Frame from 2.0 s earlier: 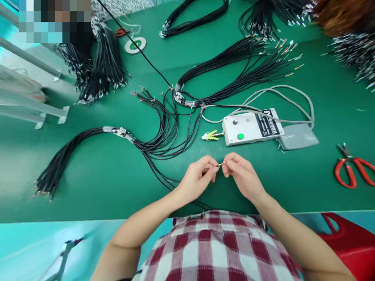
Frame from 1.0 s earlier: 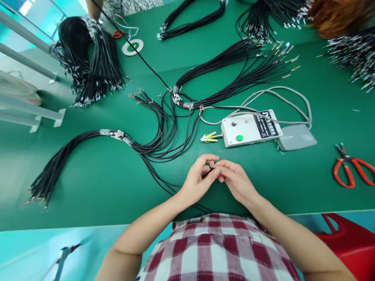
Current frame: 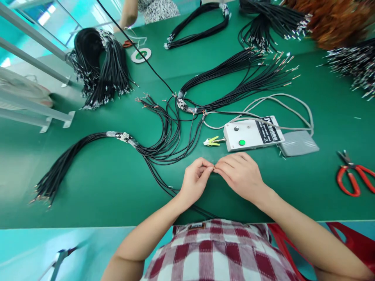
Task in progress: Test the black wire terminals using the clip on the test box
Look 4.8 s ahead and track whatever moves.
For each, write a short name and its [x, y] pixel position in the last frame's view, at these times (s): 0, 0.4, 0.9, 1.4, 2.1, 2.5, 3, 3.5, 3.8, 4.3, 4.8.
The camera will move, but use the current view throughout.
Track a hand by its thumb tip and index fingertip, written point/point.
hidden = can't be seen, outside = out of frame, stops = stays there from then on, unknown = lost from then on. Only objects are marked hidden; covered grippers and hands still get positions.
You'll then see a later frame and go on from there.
left hand: [213, 166]/[212, 170] [201, 150]/[198, 153] [201, 143]/[200, 145] [202, 142]/[201, 144] [201, 143]/[200, 145] [195, 144]/[192, 146] [180, 133]/[178, 129] [202, 212]/[204, 213] [213, 196]/[210, 196] [224, 187]/[225, 188] [226, 181]/[221, 184]
right hand: [217, 169]/[216, 168] [217, 145]/[215, 141] [218, 136]/[217, 144] [217, 138]/[216, 143] [245, 153]/[244, 153] [243, 163]/[242, 165] [236, 169]/[233, 167] [235, 170]/[231, 168] [238, 169]/[234, 167] [229, 181]/[228, 183] [229, 176]/[229, 181]

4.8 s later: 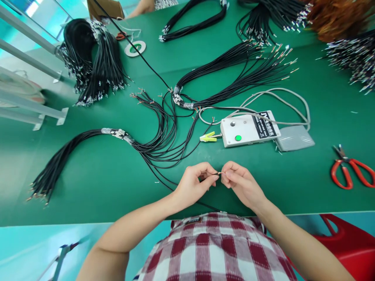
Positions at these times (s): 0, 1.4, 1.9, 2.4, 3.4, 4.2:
left hand: [221, 176]/[217, 179] [213, 168]/[214, 172] [209, 164]/[209, 169] [192, 135]/[190, 138] [198, 138]/[198, 141] [191, 138]/[190, 141]
right hand: [225, 171]/[225, 175] [219, 168]/[218, 171] [214, 165]/[215, 167] [214, 134]/[213, 137] [213, 134]/[212, 138] [244, 150]/[239, 150]

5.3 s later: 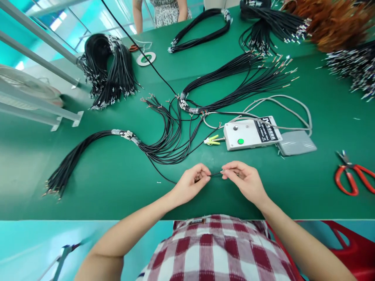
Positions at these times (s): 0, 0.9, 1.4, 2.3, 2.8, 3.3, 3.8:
left hand: [212, 177]/[210, 176] [215, 167]/[215, 171] [217, 166]/[217, 167] [201, 153]/[202, 156] [200, 141]/[201, 145] stops
right hand: [224, 172]/[222, 168] [218, 166]/[219, 167] [217, 168]/[219, 172] [216, 148]/[216, 146] [217, 135]/[217, 142] [216, 138]/[214, 141] [246, 154]/[242, 154]

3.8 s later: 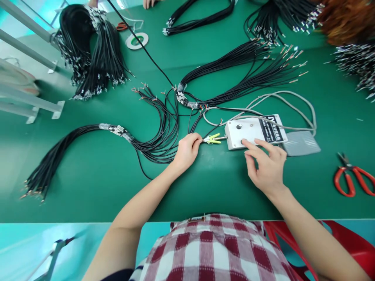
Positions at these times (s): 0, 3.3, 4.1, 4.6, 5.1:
black wire bundle with taped middle: [118, 130] [58, 105] outside [17, 136] [17, 136]
left hand: [200, 140]/[202, 144] outside unknown
right hand: [250, 155]/[246, 155] [187, 155]/[177, 156] [38, 164]/[41, 163] [170, 189]/[166, 190] [191, 188]/[187, 189]

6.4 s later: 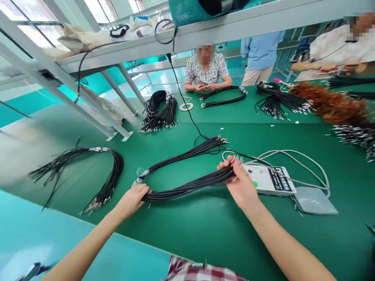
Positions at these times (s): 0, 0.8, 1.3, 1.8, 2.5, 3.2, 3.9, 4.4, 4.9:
left hand: [147, 193]/[146, 198] [218, 210]/[219, 214] [233, 207]/[233, 209] [232, 194]/[227, 200] [226, 192]/[226, 192] [229, 194]/[231, 193] [226, 191]/[224, 196] [216, 182]/[216, 186] [216, 175]/[215, 179]
right hand: [233, 165]/[225, 162] [240, 222]/[234, 220] [238, 211]/[234, 210] [236, 190]/[232, 192] [230, 191]/[229, 194] [229, 192]/[229, 197] [233, 195]/[231, 193] [228, 181]/[228, 180] [228, 175]/[230, 179]

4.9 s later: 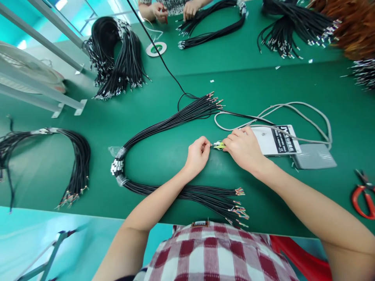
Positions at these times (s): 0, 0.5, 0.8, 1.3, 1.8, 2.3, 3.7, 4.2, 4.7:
left hand: [210, 145]/[209, 149] [211, 145]/[212, 149] [211, 145]/[212, 149] [192, 135]/[193, 139] [210, 189]/[213, 189] [225, 178]/[224, 178] [234, 174]/[233, 168] [225, 167]/[224, 170] [217, 163]/[220, 165]
right hand: [225, 143]/[228, 147] [227, 147]/[228, 143] [260, 163]/[258, 162] [254, 170]/[254, 169] [243, 180]/[237, 176] [234, 210]/[223, 210] [229, 168]/[229, 173] [232, 170]/[232, 174] [231, 161]/[230, 163]

